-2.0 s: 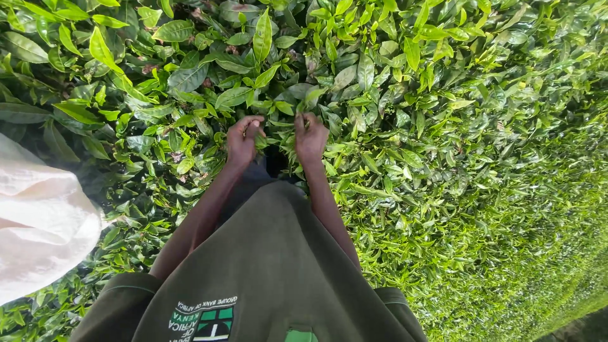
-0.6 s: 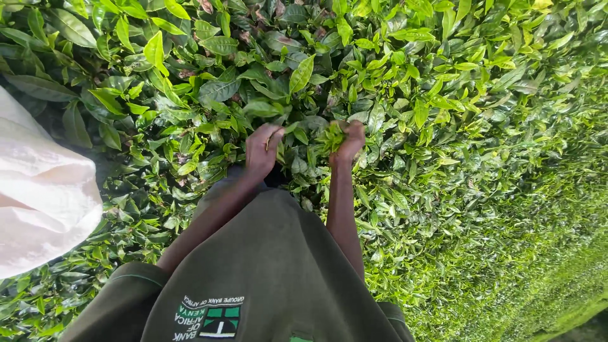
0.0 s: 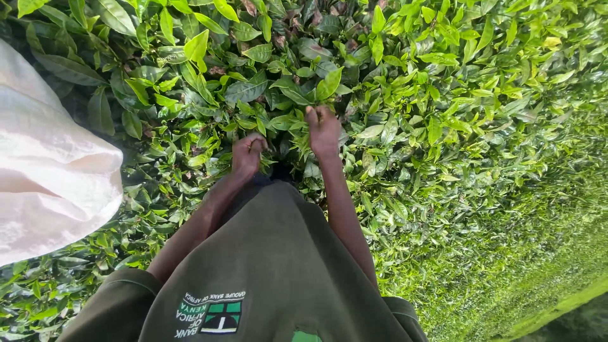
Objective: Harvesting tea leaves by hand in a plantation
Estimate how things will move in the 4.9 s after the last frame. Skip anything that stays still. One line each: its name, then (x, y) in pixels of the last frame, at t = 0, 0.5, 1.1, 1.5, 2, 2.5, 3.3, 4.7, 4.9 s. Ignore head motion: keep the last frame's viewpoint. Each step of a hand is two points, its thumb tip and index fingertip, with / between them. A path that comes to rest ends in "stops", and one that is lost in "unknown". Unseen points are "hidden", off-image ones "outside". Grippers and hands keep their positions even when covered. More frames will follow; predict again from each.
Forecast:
bunch of green tea shoots: (301, 143) (283, 131) (291, 159) (307, 154) (327, 147) (339, 138) (321, 126) (244, 113) (254, 89)
bunch of green tea shoots: (262, 154) (257, 139) (248, 150) (268, 160) (248, 153) (236, 155) (196, 98) hidden (222, 105)
left hand: (260, 138)/(268, 144) (247, 119)/(258, 127) (235, 130)/(242, 133) (254, 144)/(258, 147) (244, 140)/(239, 145) (219, 147)/(207, 143) (175, 89)/(183, 99) (222, 82)/(218, 88) (212, 85)/(214, 96)
right hand: (310, 109)/(304, 117) (294, 101)/(288, 111) (291, 128)/(287, 127) (296, 123)/(292, 121) (313, 120)/(307, 120) (329, 118)/(325, 118) (313, 105)/(310, 105) (230, 77)/(231, 85) (255, 44)/(247, 58)

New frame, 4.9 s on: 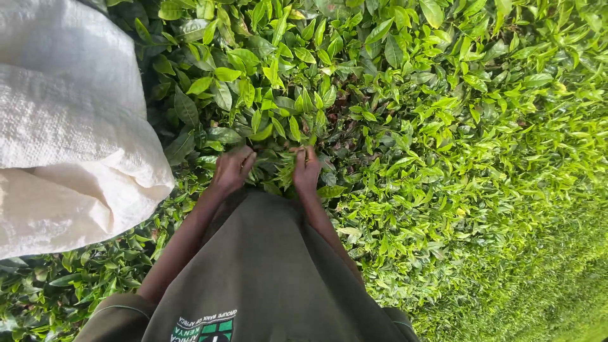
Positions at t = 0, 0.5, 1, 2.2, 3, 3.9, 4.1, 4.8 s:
bunch of green tea shoots: (286, 169) (288, 143) (311, 173) (309, 135) (280, 117) (282, 119) (265, 105) (265, 117)
bunch of green tea shoots: (253, 168) (241, 165) (256, 154) (278, 143) (265, 151) (264, 146) (250, 143) (232, 120)
left hand: (253, 151)/(249, 158) (239, 143)/(247, 144) (254, 130)/(249, 153) (269, 127)/(272, 128) (254, 131)/(252, 133) (246, 124)/(257, 131) (222, 117)/(233, 119) (209, 94)/(224, 99)
right hand: (302, 142)/(291, 147) (299, 118)/(294, 118) (304, 135)/(295, 136) (297, 112)/(297, 104) (255, 84)/(267, 89) (274, 81)/(267, 96) (254, 64)/(256, 84) (258, 90)/(248, 77)

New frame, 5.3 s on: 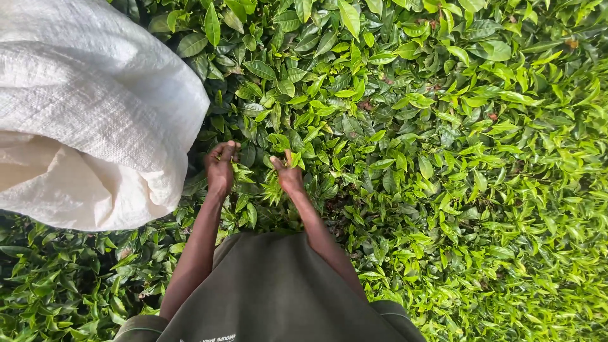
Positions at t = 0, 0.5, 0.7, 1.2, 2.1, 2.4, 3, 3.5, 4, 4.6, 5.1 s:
bunch of green tea shoots: (273, 187) (279, 208) (283, 195) (287, 177) (296, 164) (292, 133) (294, 136) (309, 127) (318, 136) (336, 126) (322, 96)
bunch of green tea shoots: (239, 173) (258, 141) (255, 145) (249, 183) (248, 198) (243, 203) (239, 208) (237, 211) (239, 214) (241, 212) (230, 223)
left hand: (233, 140)/(240, 143) (258, 117)/(256, 132) (249, 119)/(254, 128) (242, 164)/(247, 163) (246, 175)/(252, 172) (240, 181)/(246, 179) (234, 193)/(244, 184) (230, 191)/(238, 186) (234, 191)/(242, 188) (235, 192)/(243, 191) (224, 204)/(231, 203)
right hand: (271, 159)/(282, 150) (292, 167)/(287, 171) (295, 168)/(293, 166) (309, 156)/(301, 159) (316, 128)/(309, 131) (309, 110)/(305, 119) (315, 114)/(310, 114) (334, 112)/(324, 115) (340, 119)/(338, 115) (353, 114)/(353, 114) (341, 93)/(343, 87)

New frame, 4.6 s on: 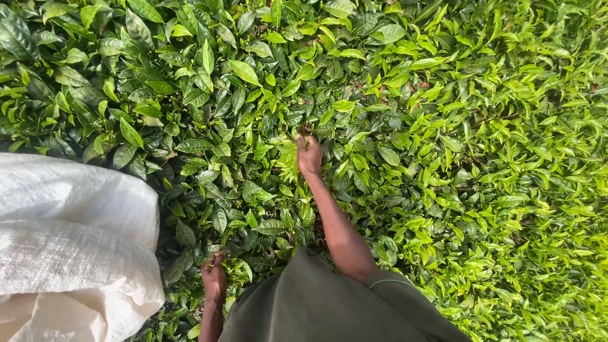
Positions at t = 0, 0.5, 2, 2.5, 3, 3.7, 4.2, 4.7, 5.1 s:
bunch of green tea shoots: (288, 158) (266, 137) (336, 145) (342, 121) (316, 134) (284, 132) (287, 135) (334, 224) (325, 285)
bunch of green tea shoots: (234, 274) (231, 287) hidden hidden hidden (252, 297) (241, 302) (208, 226) (199, 208)
left hand: (222, 257)/(229, 253) (218, 272)/(224, 268) unknown
right hand: (298, 141)/(297, 141) (281, 127)/(282, 121) (362, 123)/(354, 131) (367, 101)/(361, 106) (318, 113)/(323, 115) (280, 105)/(296, 91) (285, 107)/(294, 94) (316, 200)/(313, 198) (315, 266)/(316, 263)

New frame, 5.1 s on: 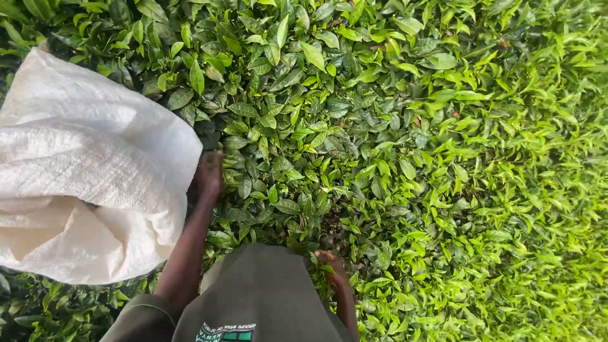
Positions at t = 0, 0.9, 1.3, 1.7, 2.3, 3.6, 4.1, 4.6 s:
bunch of green tea shoots: (321, 273) (304, 317) (321, 329) (338, 331) (343, 341) outside (341, 339) (342, 333)
bunch of green tea shoots: (228, 171) (262, 198) (299, 177) (314, 244) (337, 254) (338, 267) (350, 265) (337, 212)
left hand: (221, 152)/(221, 157) (276, 188)/(278, 186) (310, 162)/(306, 166) (324, 224)/(320, 234) (347, 235)/(341, 243) (349, 254)/(341, 253) (362, 247)/(354, 250) (348, 201)/(349, 204)
right hand: (316, 253)/(315, 250) (317, 294)/(312, 294) (332, 308)/(326, 309) (346, 307)/(340, 307) (354, 319)/(345, 321) (354, 327)/(346, 325) (354, 321)/(348, 322) (351, 317)/(348, 316)

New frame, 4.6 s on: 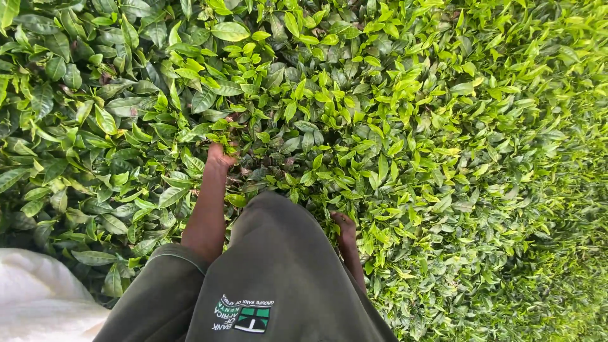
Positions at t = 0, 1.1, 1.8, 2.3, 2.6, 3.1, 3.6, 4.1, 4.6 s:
bunch of green tea shoots: (333, 231) (328, 219) (315, 227) (319, 226) (315, 222) (316, 218) (307, 213) stops
bunch of green tea shoots: (231, 150) (197, 132) (214, 108) (189, 83) (220, 70) (238, 82) (239, 91) (263, 100) (275, 109)
left hand: (229, 129)/(233, 132) (187, 119)/(186, 123) (204, 81)/(203, 93) (188, 70)/(178, 66) (224, 45)/(218, 53) (252, 66)/(246, 64) (250, 74)/(240, 80) (267, 83)/(265, 85) (284, 89)/(274, 95)
right hand: (332, 212)/(330, 213) (323, 210)/(324, 203) (313, 221)/(315, 212) (326, 208)/(322, 211) (316, 214)/(317, 208) (321, 204)/(320, 204) (309, 205)/(313, 199) (316, 201)/(316, 200) (318, 198)/(316, 197)

